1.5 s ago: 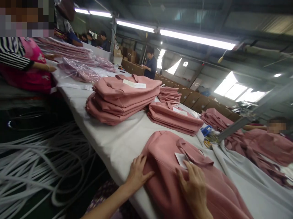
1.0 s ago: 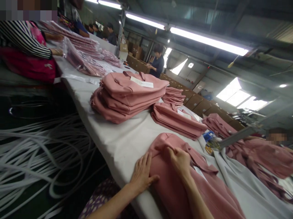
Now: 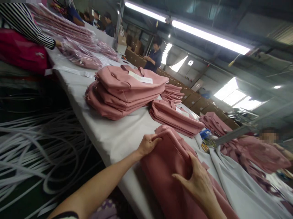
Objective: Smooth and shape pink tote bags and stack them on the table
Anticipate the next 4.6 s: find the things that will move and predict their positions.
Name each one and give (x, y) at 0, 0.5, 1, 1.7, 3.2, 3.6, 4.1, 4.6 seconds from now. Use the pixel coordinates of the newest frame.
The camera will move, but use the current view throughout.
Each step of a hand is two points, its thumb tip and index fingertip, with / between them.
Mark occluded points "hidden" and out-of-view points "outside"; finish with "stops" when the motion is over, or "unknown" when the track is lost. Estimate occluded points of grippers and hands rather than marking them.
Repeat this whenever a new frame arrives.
pink tote bag with black hang tag: (183, 178) (177, 177) (179, 184) (176, 173) (189, 201) (191, 199) (191, 190) (190, 186)
left hand: (160, 141)/(155, 146) (146, 145)/(144, 141) (141, 144)/(140, 146) (147, 137)/(144, 137) (151, 173)/(158, 169) (176, 185)/(177, 180) (175, 181)/(175, 182) (148, 157)/(157, 153)
right hand: (175, 171)/(183, 153) (181, 168)/(183, 170) (211, 210)/(223, 197) outside outside outside (168, 216)/(166, 191) (167, 210)/(166, 188)

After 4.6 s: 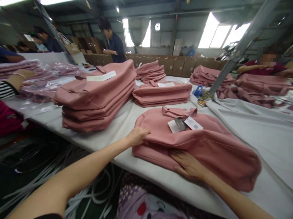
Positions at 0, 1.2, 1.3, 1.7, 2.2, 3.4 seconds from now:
pink tote bag with black hang tag: (188, 143) (166, 145) (167, 142) (178, 143) (178, 138) (178, 139)
left hand: (144, 141)/(151, 134) (181, 173)/(190, 172) (177, 170)/(188, 169) (214, 164)/(213, 146) (208, 177)/(225, 169) (196, 175)/(214, 173)
right hand: (176, 170)/(170, 155) (205, 181)/(198, 168) (208, 182)/(201, 170) (241, 201)/(231, 190) unknown

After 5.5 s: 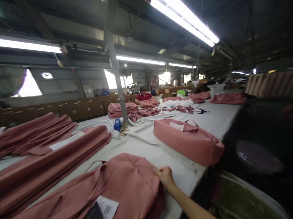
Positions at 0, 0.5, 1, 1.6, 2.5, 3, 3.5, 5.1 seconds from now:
pink tote bag with black hang tag: (98, 195) outside outside outside outside (97, 214) (98, 214) outside
left hand: (138, 210)/(144, 193) outside/(138, 205) outside/(150, 218) outside outside outside unknown
right hand: (154, 168)/(160, 177) (159, 190)/(161, 181) (164, 182)/(160, 179) (136, 201)/(132, 192) (138, 194)/(135, 188) (133, 194)/(131, 186) outside/(109, 218) outside

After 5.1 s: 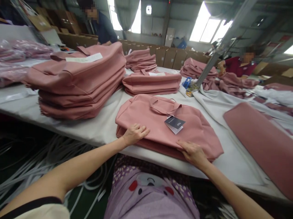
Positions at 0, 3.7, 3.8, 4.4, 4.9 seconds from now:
pink tote bag with black hang tag: (167, 128) (156, 125) (154, 126) (166, 127) (137, 113)
right hand: (184, 148)/(176, 142) (199, 145)/(211, 139) (200, 145)/(211, 139) (137, 106)/(137, 96) (115, 122)/(113, 124)

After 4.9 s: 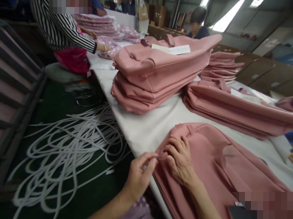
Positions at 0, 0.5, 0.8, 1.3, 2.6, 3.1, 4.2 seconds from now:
pink tote bag with black hang tag: (220, 176) (204, 154) (206, 155) (209, 158) (210, 169) (204, 166) (207, 167)
left hand: (157, 164)/(161, 163) (171, 139)/(168, 146) (181, 153)/(174, 149) (174, 151)/(175, 147) (160, 139)/(151, 148) (153, 144)/(149, 152) (153, 144)/(146, 150)
right hand: (169, 155)/(164, 153) (196, 157)/(183, 166) (187, 163)/(178, 168) (181, 165)/(175, 164) (167, 159)/(169, 142) (164, 159)/(165, 142) (163, 161)/(163, 143)

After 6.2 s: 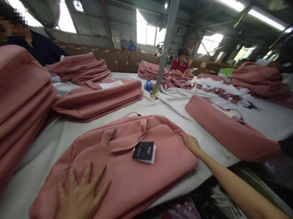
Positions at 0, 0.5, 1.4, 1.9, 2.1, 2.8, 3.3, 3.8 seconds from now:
pink tote bag with black hang tag: (121, 164) (128, 169) (148, 162) (153, 170) (151, 168) (154, 162) (152, 160) (143, 160)
right hand: (182, 134)/(184, 140) (184, 139)/(188, 134) (176, 161)/(172, 148) (125, 214)/(127, 201) (127, 208)/(132, 198) (137, 190)/(124, 186) (142, 191)/(127, 188) (160, 186)/(144, 180)

